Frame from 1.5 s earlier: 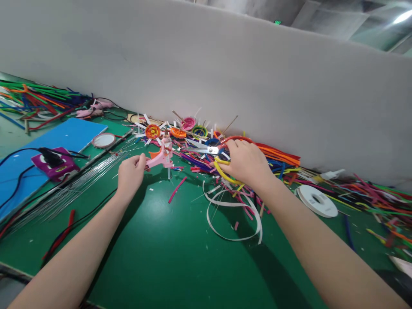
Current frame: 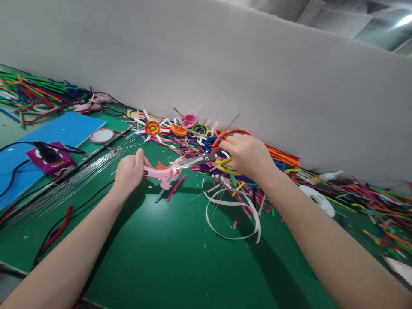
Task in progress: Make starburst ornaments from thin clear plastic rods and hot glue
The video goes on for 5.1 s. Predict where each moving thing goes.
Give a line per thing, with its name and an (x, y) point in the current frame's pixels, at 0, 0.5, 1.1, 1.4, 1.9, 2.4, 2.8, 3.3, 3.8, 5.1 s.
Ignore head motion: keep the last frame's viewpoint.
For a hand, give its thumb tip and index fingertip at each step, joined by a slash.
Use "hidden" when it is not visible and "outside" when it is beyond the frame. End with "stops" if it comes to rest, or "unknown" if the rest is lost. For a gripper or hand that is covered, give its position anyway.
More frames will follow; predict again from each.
pink hot glue gun with orange trigger: (164, 175) (164, 172) (164, 169) (164, 168) (163, 163) (159, 148) (157, 146) (157, 146) (153, 144) (157, 148)
scissors with red and yellow handles: (212, 156) (213, 156) (219, 155) (220, 155) (230, 147) (244, 147) (242, 149) (244, 153) (248, 156) (237, 166)
left hand: (142, 150)/(151, 170) (140, 149)/(151, 168) (140, 149)/(150, 167) (139, 149)/(150, 167) (135, 145)/(149, 162) (140, 149)/(147, 156) (141, 151)/(145, 152) (142, 152)/(144, 151) (143, 153)/(143, 149) (150, 155)/(148, 149)
right hand: (219, 155)/(221, 151) (220, 151)/(224, 152) (224, 151)/(231, 151) (228, 149)/(234, 151) (243, 151)/(243, 145) (242, 152)/(251, 156) (235, 159)/(241, 156) (242, 166)/(248, 150) (239, 168)/(245, 164) (233, 175)/(238, 169)

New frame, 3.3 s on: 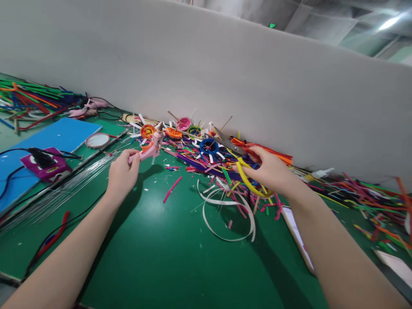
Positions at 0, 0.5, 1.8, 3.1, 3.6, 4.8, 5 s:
pink hot glue gun with orange trigger: (152, 149) (148, 147) (150, 151) (146, 155) (149, 155) (146, 157) (146, 157)
scissors with red and yellow handles: (236, 154) (240, 157) (231, 166) (235, 166) (244, 166) (250, 197) (254, 195)
left hand: (138, 155)/(140, 154) (138, 156)/(139, 152) (146, 158)/(143, 152) (144, 160)/(142, 157) (163, 172)/(165, 173) (202, 211)/(200, 216) (201, 210)/(198, 215)
right hand: (234, 166)/(240, 151) (231, 168)/(238, 164) (227, 175)/(232, 169) (231, 175)/(237, 169) (236, 175)/(240, 171) (242, 204)/(248, 202) (246, 202)/(253, 203)

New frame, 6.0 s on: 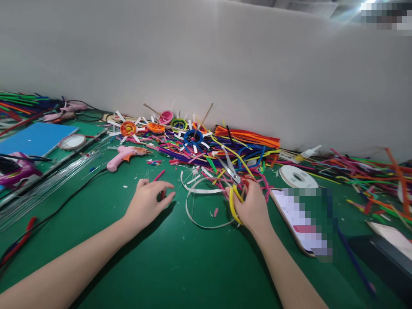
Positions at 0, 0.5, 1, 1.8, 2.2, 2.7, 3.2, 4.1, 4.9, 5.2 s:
scissors with red and yellow handles: (237, 179) (238, 178) (237, 173) (200, 172) (247, 167) (253, 176) (244, 180) (240, 181) stops
clear plastic rod starburst: (195, 179) (195, 179) (195, 179) (195, 179) (195, 179) (195, 179) (195, 179) (198, 182) (186, 182) (183, 182)
left hand: (173, 193)/(173, 189) (172, 194)/(171, 198) (182, 218)/(190, 202) (174, 201)/(176, 214) (180, 218)/(178, 234) (179, 206)/(185, 205) (187, 210)/(193, 208) (191, 204)/(198, 196) (178, 201)/(174, 202) (174, 205)/(166, 201)
right hand: (228, 187)/(240, 179) (229, 187)/(242, 181) (231, 191)/(229, 183) (200, 205)/(195, 193) (236, 183)/(240, 179) (239, 189)/(252, 184) (236, 190)/(248, 184) (234, 191)/(245, 184) stops

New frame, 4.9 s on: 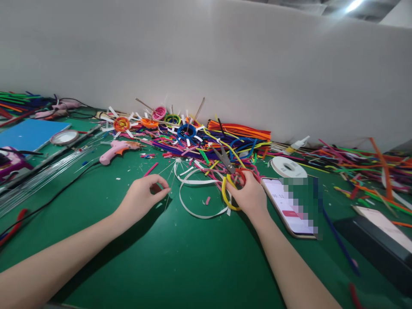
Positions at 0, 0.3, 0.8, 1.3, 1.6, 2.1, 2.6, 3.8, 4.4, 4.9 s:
clear plastic rod starburst: (176, 168) (174, 169) (167, 168) stops
left hand: (170, 189)/(167, 191) (166, 193)/(159, 189) (164, 198)/(158, 195) (165, 201)/(157, 197) (165, 202)/(158, 197) (155, 192)/(160, 193) (163, 197)/(160, 194) (162, 196)/(159, 197) (161, 195)/(157, 200) (160, 192)/(157, 199)
right hand: (225, 180)/(236, 174) (225, 180)/(236, 173) (225, 180)/(236, 173) (226, 181)/(235, 174) (224, 181)/(234, 175) (223, 181)/(233, 182) (226, 180)/(236, 176) (225, 179)/(225, 182) (167, 190)/(164, 194) (175, 189)/(172, 194)

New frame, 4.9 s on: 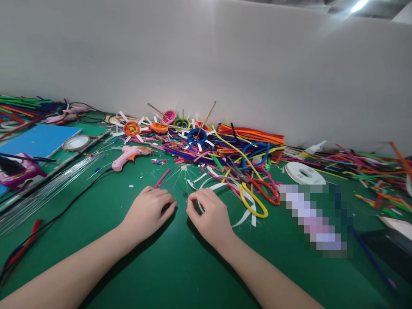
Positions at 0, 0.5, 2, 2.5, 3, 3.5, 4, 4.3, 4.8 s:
clear plastic rod starburst: (183, 174) (182, 173) (176, 192) (175, 191) (179, 186) stops
left hand: (176, 202)/(172, 208) (173, 195)/(164, 196) (159, 220)/(166, 215) (157, 221)/(168, 211) (155, 217)/(167, 206) (172, 215)/(168, 196) (151, 177)/(150, 162) (168, 193)/(168, 172) (172, 200)/(170, 176)
right hand: (193, 200)/(189, 205) (191, 198)/(188, 200) (182, 224)/(186, 225) (178, 225)/(192, 181) (182, 221)/(187, 179) (180, 224)/(188, 179) stops

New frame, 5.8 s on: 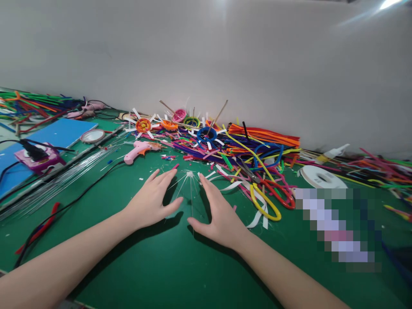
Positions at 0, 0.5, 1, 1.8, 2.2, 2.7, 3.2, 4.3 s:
left hand: (182, 198)/(181, 169) (183, 199)/(180, 170) (187, 204)/(181, 169) (183, 195)/(179, 171) unknown

